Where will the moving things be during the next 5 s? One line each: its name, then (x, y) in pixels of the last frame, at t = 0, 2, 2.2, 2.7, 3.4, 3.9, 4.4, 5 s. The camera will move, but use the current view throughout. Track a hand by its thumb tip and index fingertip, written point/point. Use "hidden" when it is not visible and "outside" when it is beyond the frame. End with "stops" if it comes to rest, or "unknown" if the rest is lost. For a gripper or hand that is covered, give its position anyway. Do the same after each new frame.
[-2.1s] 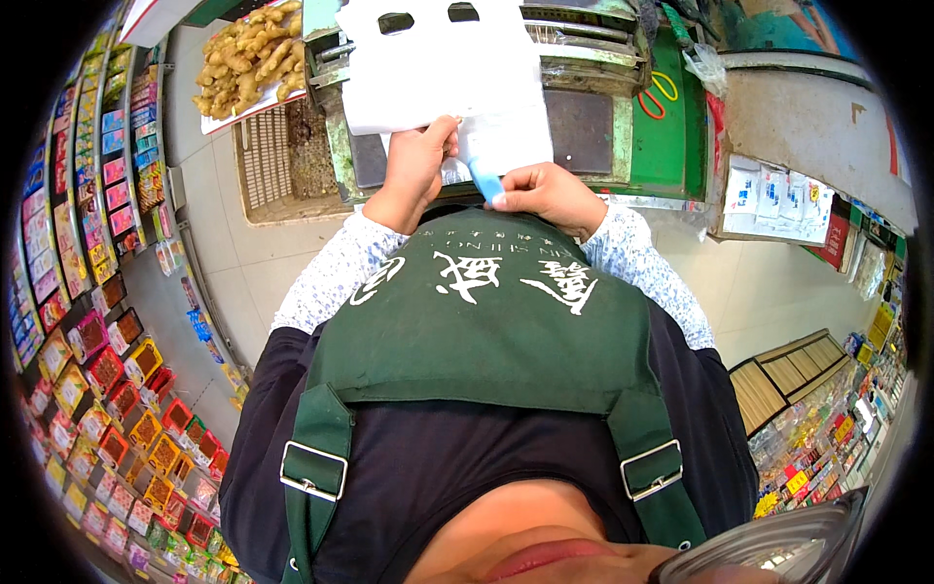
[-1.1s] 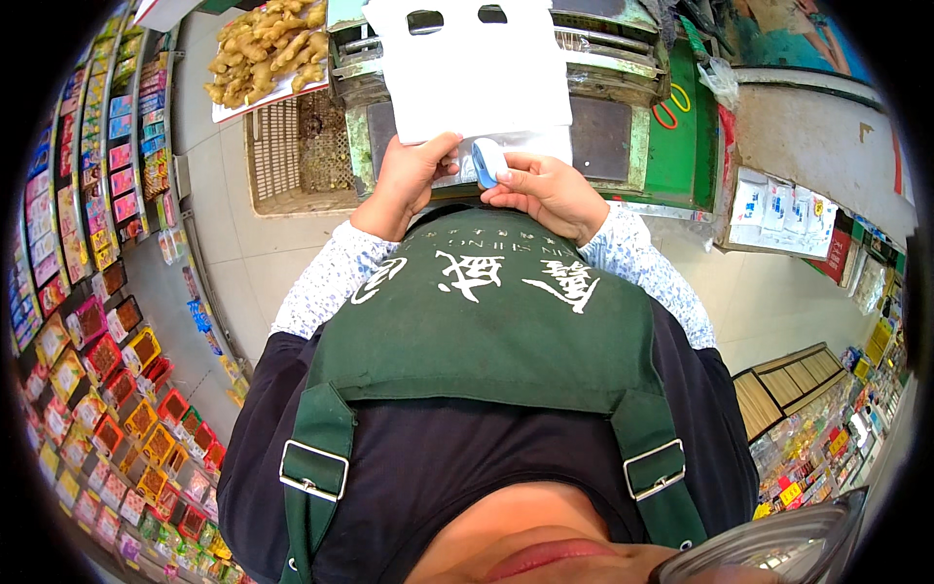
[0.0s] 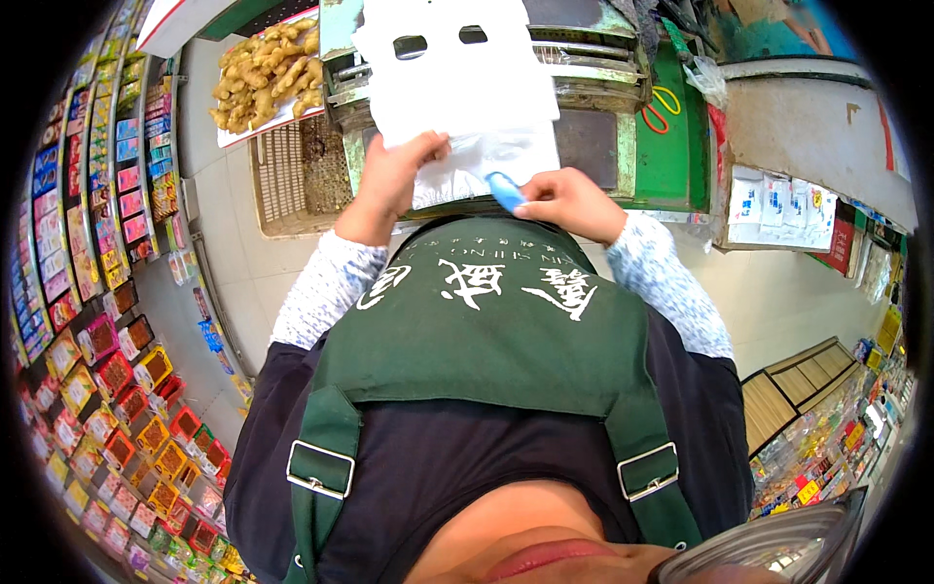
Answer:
small light-blue hole punch: (505, 191) (587, 129) (587, 129) (587, 129) (587, 129) (587, 129) (579, 129) (498, 120)
stack of white plastic bags: (461, 96) (452, 77) (453, 70) (451, 72) (459, 73) stops
left hand: (440, 128)/(440, 118) (395, 108)/(403, 108) (396, 106)/(404, 108) (406, 110)/(389, 102) (414, 103)/(381, 94) (470, 104)/(471, 108) (477, 104)/(477, 113) (483, 106)/(483, 115)
right hand: (525, 203)/(533, 200) (448, 131)/(447, 140) (444, 103)/(435, 124) (435, 95)/(438, 125) (489, 80)/(497, 110) (497, 87)/(500, 114) (580, 152)/(594, 126) (502, 113)/(496, 134)

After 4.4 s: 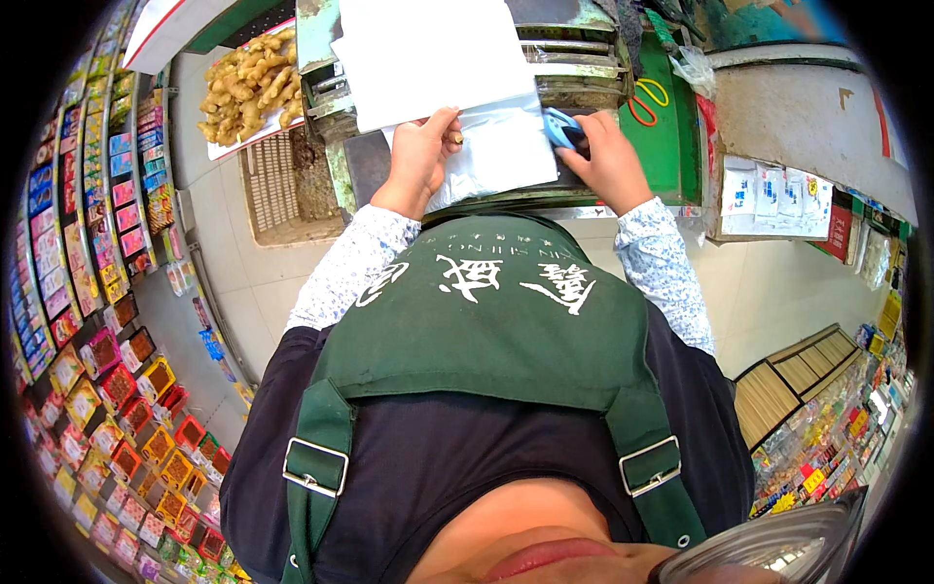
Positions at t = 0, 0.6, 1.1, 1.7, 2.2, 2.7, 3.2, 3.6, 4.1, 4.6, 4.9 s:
small light-blue hole punch: (560, 127) (477, 124) (472, 117) (478, 143) (433, 137) (439, 135) (432, 104) (442, 148) (435, 120) (452, 142) (564, 126)
left hand: (455, 108)/(456, 117) (461, 110)/(462, 120) (455, 113)/(455, 117) (407, 115)/(407, 122) (416, 123)/(415, 129) (407, 118)/(408, 120) (418, 122)/(421, 124) (419, 125)/(418, 124) (419, 122)/(416, 120) (413, 115)/(414, 122) (440, 154)/(435, 158)
right hand: (562, 151)/(575, 124) (480, 116)/(475, 138) (476, 124)/(481, 142) (483, 158)/(480, 161) (437, 140)/(432, 146) (453, 133)/(438, 142) (446, 110)/(429, 112) (452, 154)/(442, 160) (443, 121)/(434, 126) (461, 166)/(468, 166) (574, 147)/(583, 139)

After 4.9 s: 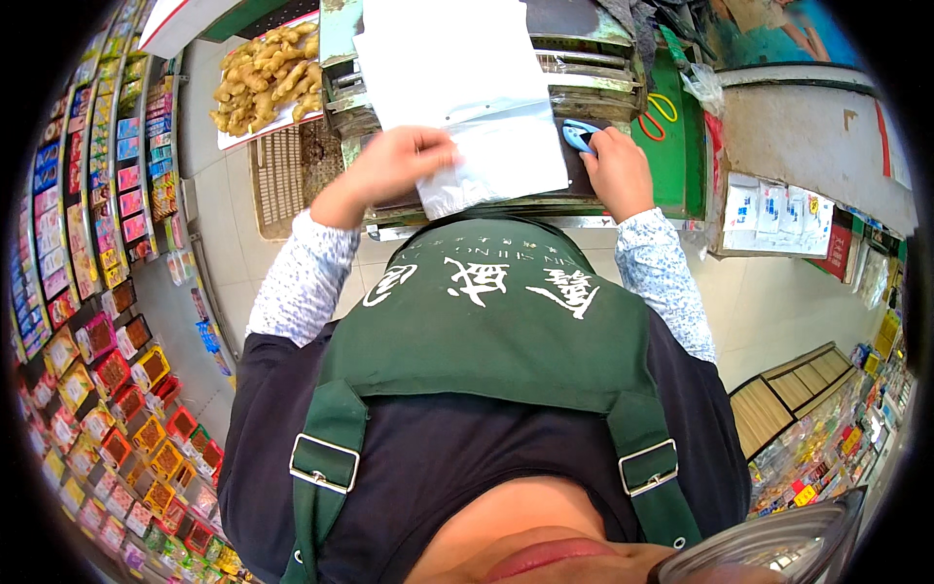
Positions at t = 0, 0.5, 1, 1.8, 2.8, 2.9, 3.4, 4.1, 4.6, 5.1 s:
small light-blue hole punch: (578, 136) (579, 128) (579, 128) (579, 128) (579, 128) (579, 128) (579, 128) (579, 128) (580, 126) (510, 183)
stack of white plastic bags: (460, 91) (468, 99) (463, 109) (464, 116) (462, 109) stops
left hand: (458, 156)/(452, 160) (430, 97)/(433, 72) (457, 202)/(464, 192) (439, 155)/(435, 151) (446, 180)/(453, 164) (446, 176)/(449, 168) (441, 192)/(441, 190) (491, 161)/(493, 178) (491, 164)/(489, 170) (487, 160)/(484, 171)
right hand: (586, 157)/(596, 150) (558, 146)/(589, 101) (519, 187)/(509, 175) (501, 195)/(480, 175) (522, 199)/(515, 171) (487, 194)/(488, 189) (495, 140)/(500, 160) (504, 143)/(498, 153) (590, 143)/(593, 105) (520, 183)/(511, 198)

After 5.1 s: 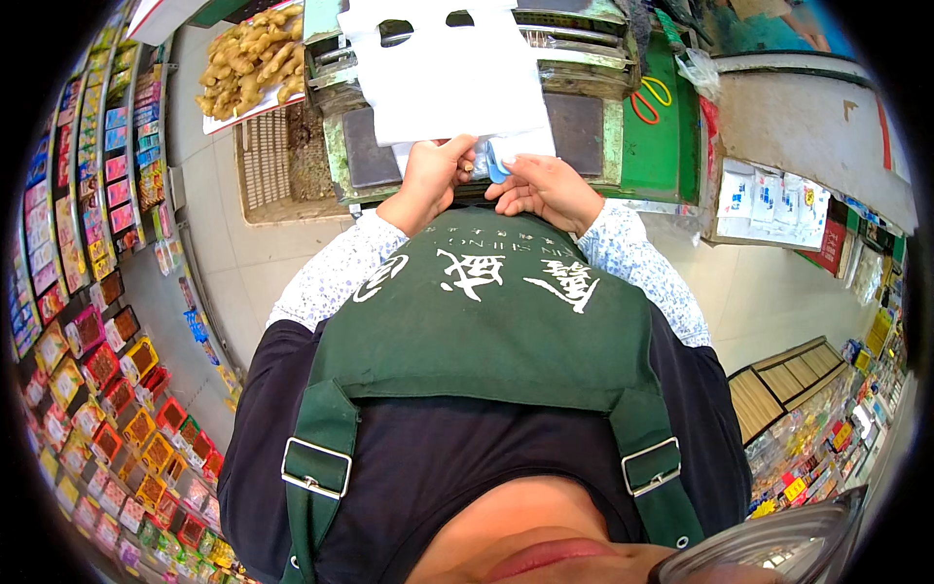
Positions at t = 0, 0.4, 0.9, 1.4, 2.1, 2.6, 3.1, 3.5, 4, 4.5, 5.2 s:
small light-blue hole punch: (498, 159) (491, 150) (489, 133) (483, 168) (515, 98) (515, 132) (469, 143) (457, 138) (461, 131) (467, 149) (468, 116)
left hand: (475, 137)/(471, 148) (477, 136)/(471, 149) (475, 131)/(471, 145) (467, 125)/(466, 137) (462, 131)/(466, 131) (452, 130)/(446, 130) (449, 134)/(447, 133) (438, 127)/(434, 126) (443, 127)/(441, 126) (435, 124)/(433, 124) (448, 138)/(445, 133)
right hand: (508, 159)/(499, 176) (501, 148)/(491, 167) (498, 136)/(488, 151) (491, 183)/(487, 186) (527, 109)/(517, 107) (526, 139)/(518, 141) (481, 143)/(467, 151) (469, 141)/(458, 144) (475, 129)/(470, 133) (481, 156)/(471, 163) (478, 130)/(472, 134)

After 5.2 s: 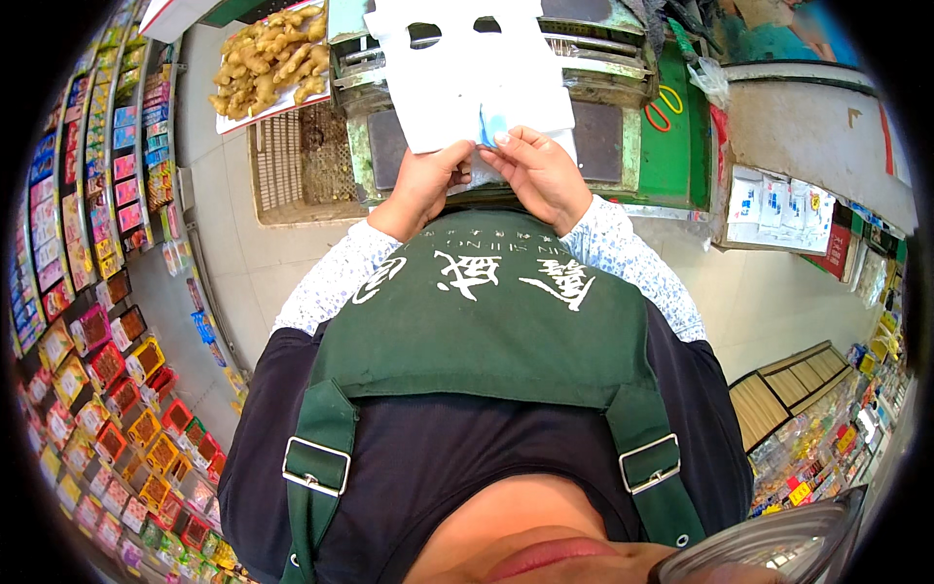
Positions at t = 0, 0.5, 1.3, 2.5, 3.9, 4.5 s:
small light-blue hole punch: (493, 123) (496, 166) (481, 141) (601, 125) stops
left hand: (472, 144)/(468, 139) (471, 147)/(467, 142) (464, 144)/(462, 140) (450, 134)/(455, 121) (412, 146)/(420, 131) (418, 126)/(422, 102)
right hand: (503, 136)/(497, 141) (515, 171)/(501, 174) (494, 147)/(482, 147) (548, 167)/(535, 144) (563, 111)/(539, 78) (569, 120)/(535, 109)

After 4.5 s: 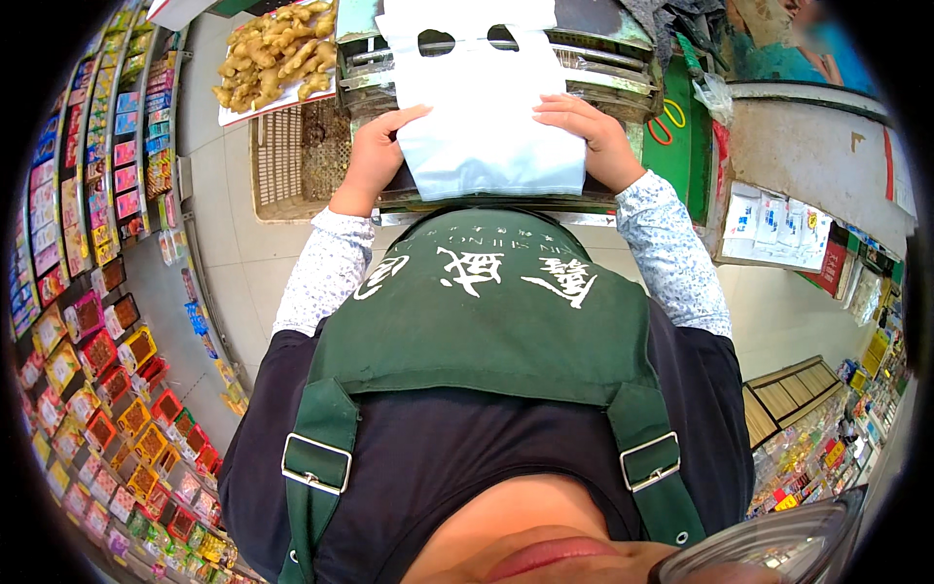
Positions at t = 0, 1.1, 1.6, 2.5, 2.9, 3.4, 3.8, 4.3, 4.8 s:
small light-blue hole punch: (604, 137) (604, 137) (604, 137) (604, 137) (541, 137) (515, 131) (511, 118) stops
stack of white plastic bags: (482, 105) (477, 56) stops
left hand: (421, 129)/(426, 105) (424, 106)/(429, 106) (448, 110)/(446, 122) (504, 110)/(497, 117) (500, 108)/(496, 116) (494, 110)/(495, 114) (495, 106)/(496, 113) (491, 106)/(493, 110) (497, 106)/(498, 103)
right hand: (572, 131)/(539, 119) (455, 98)/(459, 123) (463, 96)/(466, 116) (598, 136)/(615, 120) (538, 153)/(532, 150) (523, 141)/(516, 150) (524, 119)/(512, 134) (524, 125)/(513, 138) (523, 126)/(505, 132)

